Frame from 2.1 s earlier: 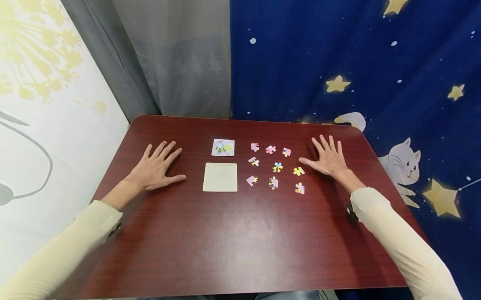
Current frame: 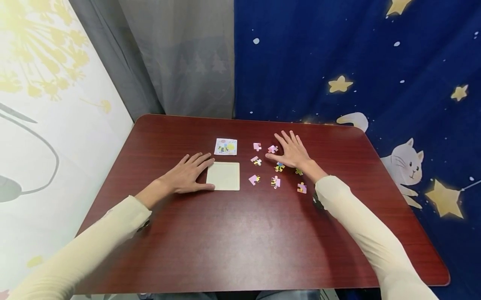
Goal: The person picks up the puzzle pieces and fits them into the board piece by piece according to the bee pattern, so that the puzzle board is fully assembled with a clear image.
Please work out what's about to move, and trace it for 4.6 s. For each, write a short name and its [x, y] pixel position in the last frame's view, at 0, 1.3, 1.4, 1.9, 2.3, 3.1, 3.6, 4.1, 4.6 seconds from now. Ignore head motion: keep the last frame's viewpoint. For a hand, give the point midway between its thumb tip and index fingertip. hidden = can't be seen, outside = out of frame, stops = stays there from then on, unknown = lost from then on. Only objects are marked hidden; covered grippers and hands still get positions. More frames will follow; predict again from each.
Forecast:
pink corner puzzle piece: [257, 147] [257, 147] [257, 147] [256, 147] [256, 146] [248, 151] [240, 154] [229, 162] [221, 166]
right hand: [268, 145] [253, 146] [253, 146] [252, 148] [252, 148] [244, 152] [235, 156] [225, 164] [217, 168]

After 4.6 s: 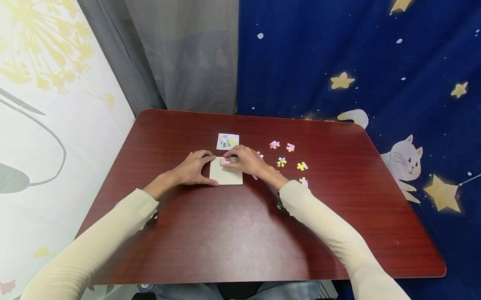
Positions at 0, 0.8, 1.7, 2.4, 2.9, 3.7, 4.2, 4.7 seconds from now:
right hand: [219, 163] [212, 165] [210, 164] [211, 164] [211, 164] [213, 163] [228, 159] [250, 149]

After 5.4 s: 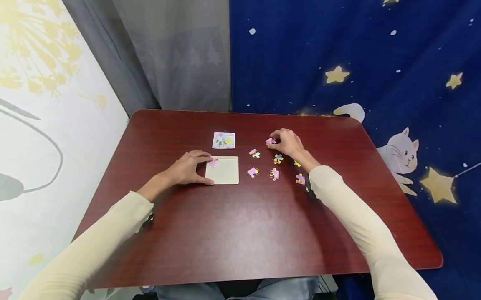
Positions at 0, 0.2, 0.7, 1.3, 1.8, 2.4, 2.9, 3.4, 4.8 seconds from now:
pink edge puzzle piece: [271, 141] [270, 141] [265, 143] [265, 143] [264, 144] [254, 146] [245, 151] [233, 157] [221, 161]
right hand: [265, 141] [267, 142] [264, 143] [262, 143] [260, 145] [250, 146] [241, 152] [229, 158] [216, 162]

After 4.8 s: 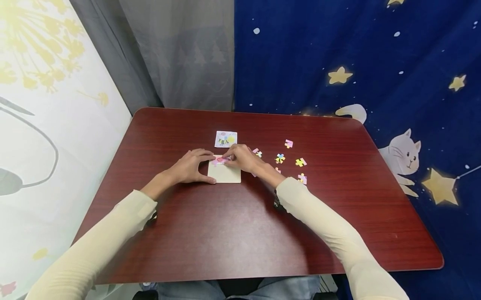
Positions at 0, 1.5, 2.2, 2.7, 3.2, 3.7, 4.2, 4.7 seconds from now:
right hand: [219, 161] [219, 162] [220, 163] [220, 163] [221, 162] [243, 150] [263, 144] [278, 140]

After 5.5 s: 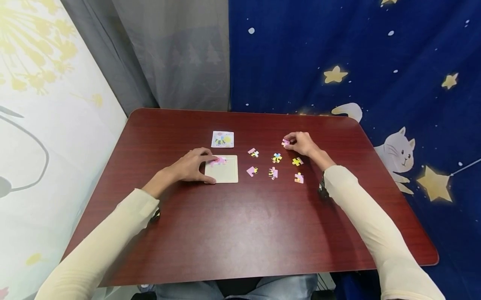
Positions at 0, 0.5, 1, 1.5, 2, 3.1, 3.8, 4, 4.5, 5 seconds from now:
pink corner puzzle piece with yellow tip: [286, 142] [284, 144] [278, 142] [268, 145] [258, 146] [234, 159] [229, 160] stops
right hand: [281, 143] [280, 143] [274, 141] [264, 143] [253, 147] [230, 158] [224, 160] stops

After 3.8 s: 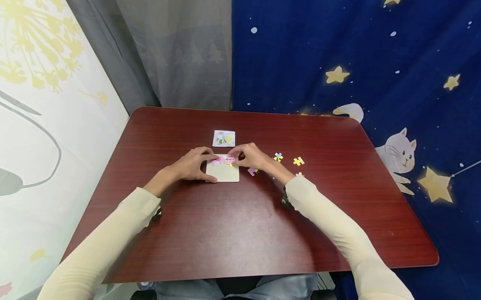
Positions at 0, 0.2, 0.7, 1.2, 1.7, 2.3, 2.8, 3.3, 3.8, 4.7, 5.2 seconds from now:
right hand: [226, 160] [226, 160] [225, 160] [225, 160] [225, 160] [226, 161] [228, 162] [236, 157] [248, 152] stops

